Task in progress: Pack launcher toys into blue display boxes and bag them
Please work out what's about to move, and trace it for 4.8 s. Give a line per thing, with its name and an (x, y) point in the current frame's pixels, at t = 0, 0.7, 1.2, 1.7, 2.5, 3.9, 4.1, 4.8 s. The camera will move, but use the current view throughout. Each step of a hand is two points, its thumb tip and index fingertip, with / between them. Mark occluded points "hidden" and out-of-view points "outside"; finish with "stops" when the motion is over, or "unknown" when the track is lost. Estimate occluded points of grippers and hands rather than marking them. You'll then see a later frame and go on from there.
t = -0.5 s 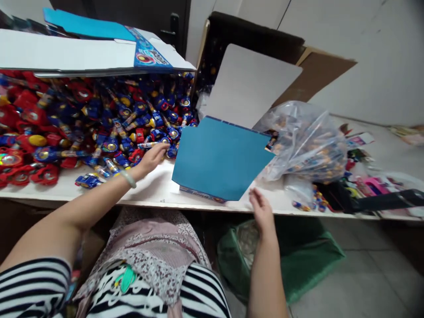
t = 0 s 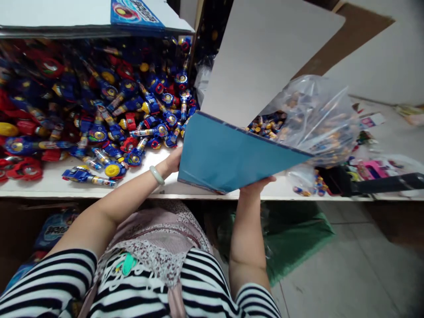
blue display box: (232, 152) (223, 144) (214, 150) (211, 161) (208, 153) (208, 160) stops
red launcher toy: hidden hidden hidden hidden hidden (215, 109) (208, 127) (202, 128)
red launcher toy: hidden hidden hidden hidden hidden (85, 116) (116, 112) (201, 134)
left hand: (189, 142)/(195, 151) (193, 154)/(195, 144) (192, 158)/(186, 139) (192, 164)/(195, 155) (197, 182)/(200, 170) (88, 115)/(81, 103) (114, 114)/(100, 94) (201, 136)/(202, 121)
right hand: (273, 175)/(243, 151) (254, 142)/(280, 113) (233, 139)/(239, 123) unknown

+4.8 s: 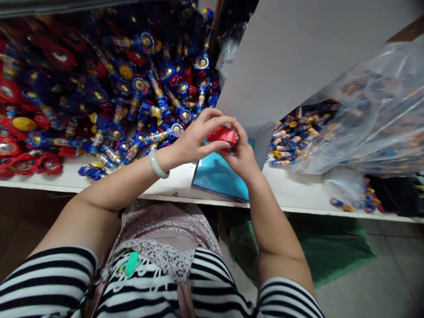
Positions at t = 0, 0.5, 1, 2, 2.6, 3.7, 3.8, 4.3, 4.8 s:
red launcher toy: (223, 135) (230, 140) (218, 142) stops
blue launcher toy: hidden hidden hidden (205, 108) (244, 130) (237, 128) stops
blue launcher toy: hidden hidden hidden (174, 150) (199, 132) (273, 139) (263, 141) (254, 134) (254, 134)
blue launcher toy: hidden hidden hidden hidden hidden hidden hidden (173, 149) (252, 158)
left hand: (224, 141)/(227, 120) (143, 108)/(142, 105) (150, 98)/(144, 83) (185, 148)/(192, 138) (206, 138)/(204, 120) (193, 152)/(188, 143) (190, 156)/(185, 149) (176, 144)/(175, 143) (169, 142)/(169, 131)
right hand: (215, 150)/(231, 118) (217, 147)/(239, 131) (213, 149)/(227, 129) (198, 131)/(205, 97) (235, 134)/(243, 117) (257, 142)/(280, 128) (253, 143)/(269, 132) (229, 153)/(233, 129) (223, 156)/(248, 135)

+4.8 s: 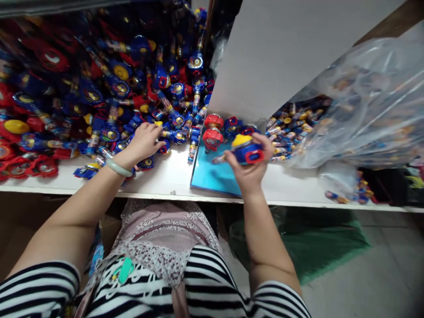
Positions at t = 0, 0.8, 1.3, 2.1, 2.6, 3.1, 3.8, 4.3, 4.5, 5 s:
blue launcher toy: (246, 152) (237, 143) (233, 139) stops
blue launcher toy: (161, 135) (214, 144) (265, 150) (261, 147) (261, 146) (254, 143) stops
red launcher toy: hidden hidden hidden hidden hidden hidden (131, 83) (208, 114) (258, 135) (221, 157)
left hand: (165, 140)/(164, 129) (194, 160)/(195, 149) (170, 140)/(169, 131) (134, 133)/(130, 130) (67, 126)/(67, 123) (124, 97)/(122, 90) (106, 95)/(112, 94) (142, 103)/(147, 97) (159, 101)/(165, 93) (144, 104)/(132, 78)
right hand: (218, 152)/(242, 129) (212, 155)/(236, 124) (263, 156)/(268, 140) (256, 154)/(259, 139) (252, 154)/(255, 136) (232, 145)/(239, 115) (129, 85)/(134, 89) unknown

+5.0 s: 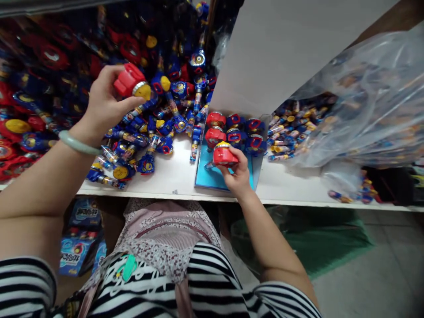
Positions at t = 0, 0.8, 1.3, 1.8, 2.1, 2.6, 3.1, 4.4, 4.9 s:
red launcher toy: (224, 156) (214, 156) stops
red launcher toy: (132, 84) (161, 140) (212, 178) (227, 178) (216, 177) (217, 185) stops
blue launcher toy: hidden hidden hidden (160, 127) (162, 136) (203, 149) (253, 154) (241, 163) (241, 163)
blue launcher toy: (196, 138) (196, 138) (196, 138) (196, 138) (196, 138) (196, 137) (196, 136) (302, 188) (257, 184)
left hand: (147, 103)/(134, 76) (167, 144)/(167, 120) (205, 179)/(202, 158) (174, 151)/(173, 137) (168, 148)/(170, 140) (181, 119)/(189, 132) (197, 152)/(194, 149) (185, 145)/(185, 133) (108, 91)/(110, 88)
right hand: (218, 164)/(229, 144) (213, 163)/(216, 145) (202, 184)/(223, 160) (219, 187)/(229, 168) (213, 187)/(217, 168) (202, 157)/(202, 128) (249, 163)/(258, 145) (274, 192)/(308, 174) (254, 193)/(253, 176)

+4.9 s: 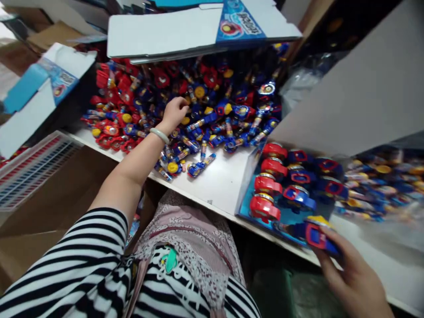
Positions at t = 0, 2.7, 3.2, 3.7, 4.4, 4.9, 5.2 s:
blue display box: (288, 194) (288, 194) (288, 194) (288, 194) (288, 194) (287, 182) (313, 196)
blue launcher toy: (315, 235) (276, 215) stops
red launcher toy: hidden (330, 218) (313, 207) (318, 211) (318, 211) (318, 211) hidden
red launcher toy: hidden hidden hidden (370, 264) (306, 232) (310, 236) (310, 236)
right hand: (306, 244)/(309, 223) (311, 216)/(335, 203) (298, 215)/(324, 196) (325, 250)/(394, 252) (288, 238)/(315, 224) outside outside/(403, 177)

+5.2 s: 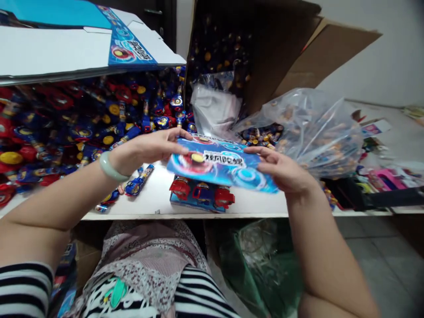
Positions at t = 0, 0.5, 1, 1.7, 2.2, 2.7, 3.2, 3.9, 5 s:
blue display box: (212, 170) (206, 169) (207, 168) (207, 164) (205, 164) (209, 164) (204, 163) (207, 164) (217, 162)
left hand: (191, 141)/(198, 135) (187, 158)/(190, 143) (180, 168)/(186, 152) (175, 171)/(183, 158) (179, 170)/(190, 158) (177, 168)/(192, 154) (175, 169)/(191, 159) (172, 173)/(190, 165) (203, 129)/(201, 127)
right hand: (255, 154)/(243, 143) (237, 172)/(237, 154) (240, 179)/(234, 159) (237, 184)/(232, 165) (235, 184)/(233, 167) (239, 185)/(240, 166) (229, 192)/(233, 176) (233, 188)/(236, 173) unknown

